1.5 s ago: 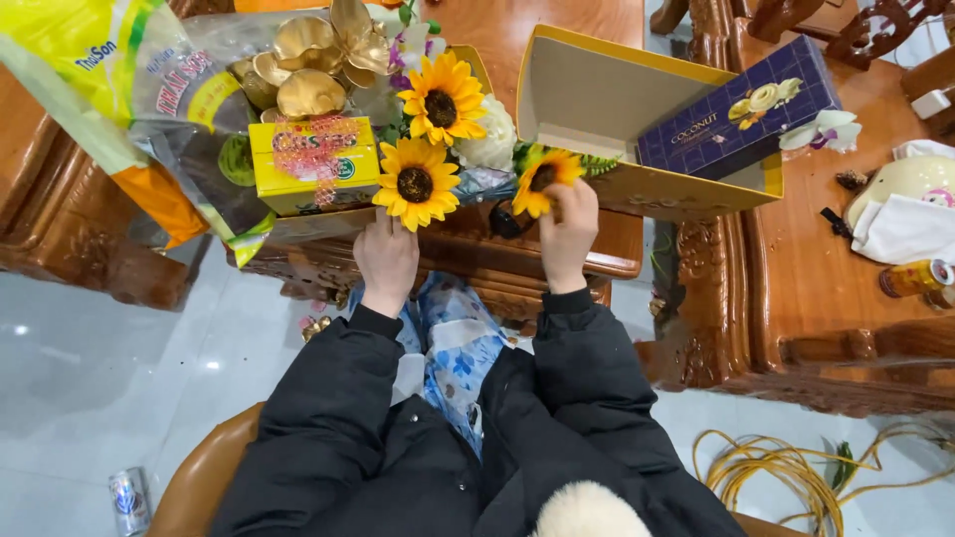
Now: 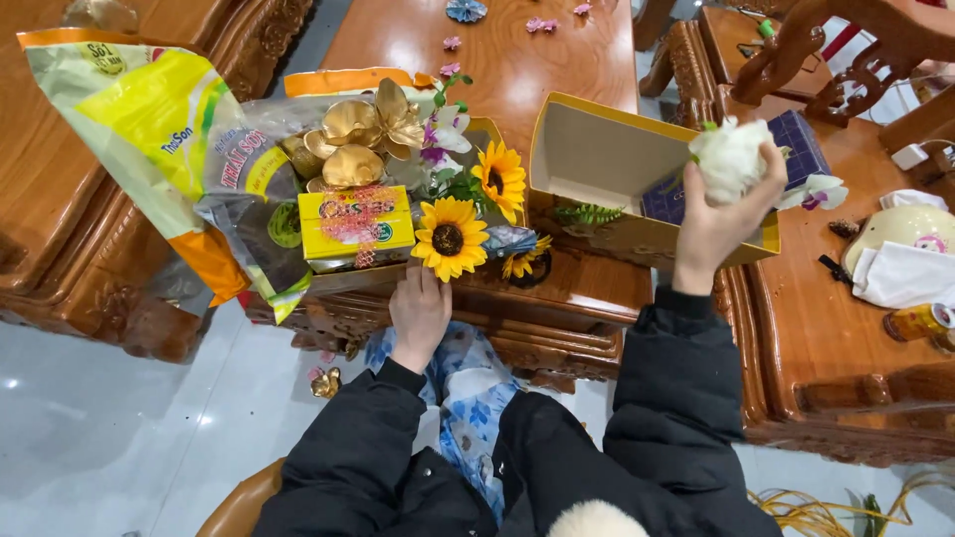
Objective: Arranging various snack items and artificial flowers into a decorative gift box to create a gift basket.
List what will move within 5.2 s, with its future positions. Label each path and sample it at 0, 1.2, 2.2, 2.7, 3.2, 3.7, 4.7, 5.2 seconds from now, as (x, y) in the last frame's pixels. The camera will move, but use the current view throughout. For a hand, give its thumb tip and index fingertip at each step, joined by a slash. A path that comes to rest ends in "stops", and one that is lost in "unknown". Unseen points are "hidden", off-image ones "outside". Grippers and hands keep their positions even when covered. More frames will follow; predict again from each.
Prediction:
white artificial rose: (731, 158) (580, 260) (574, 261) (574, 265) stops
artificial sunflower with long leafy stem: (498, 179) (498, 179) (534, 134) (805, 214) (769, 304) (683, 176) (628, 191) (639, 199)
yellow and clear ThuSon snack pouch: (212, 167) (212, 167) (212, 167) (212, 167) (212, 167) (212, 167) (239, 200) (455, 132)
left hand: (441, 279)/(431, 273) (437, 291)/(424, 272) (509, 146)/(512, 130) (719, 234)/(732, 220) (638, 280)/(652, 269) (310, 58)/(296, 65) (167, 117)/(149, 72) unknown
right hand: (693, 162)/(766, 140) (560, 270)/(606, 252) (553, 278)/(610, 244) (688, 301)/(787, 282) (748, 303)/(776, 312) (675, 181)/(684, 179) (631, 191)/(645, 190) (631, 204)/(648, 203)

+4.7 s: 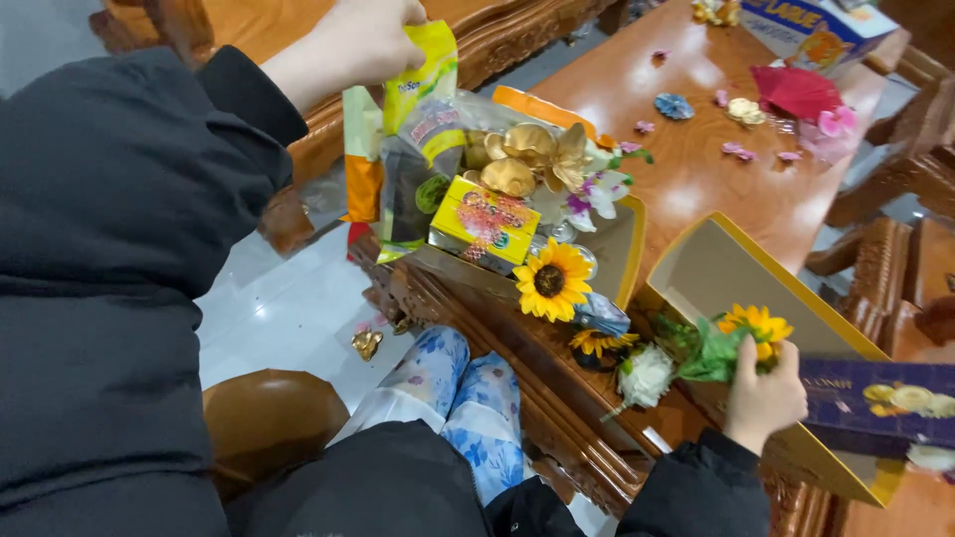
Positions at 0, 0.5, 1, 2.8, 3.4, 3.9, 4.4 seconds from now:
artificial sunflower with long leafy stem: (752, 331) (756, 342) (779, 360) (775, 356) outside outside outside
yellow and clear ThuSon snack pouch: (421, 142) (620, 183) (820, 224) (766, 299) (766, 299) (766, 299) (733, 280)
pale green and orange One One cracker bag: (361, 154) (361, 154) (361, 154) hidden hidden outside (946, 363)
right hand: (753, 336)/(770, 344) (746, 347)/(766, 357) (762, 368)/(778, 373) (765, 363)/(789, 364) outside outside outside

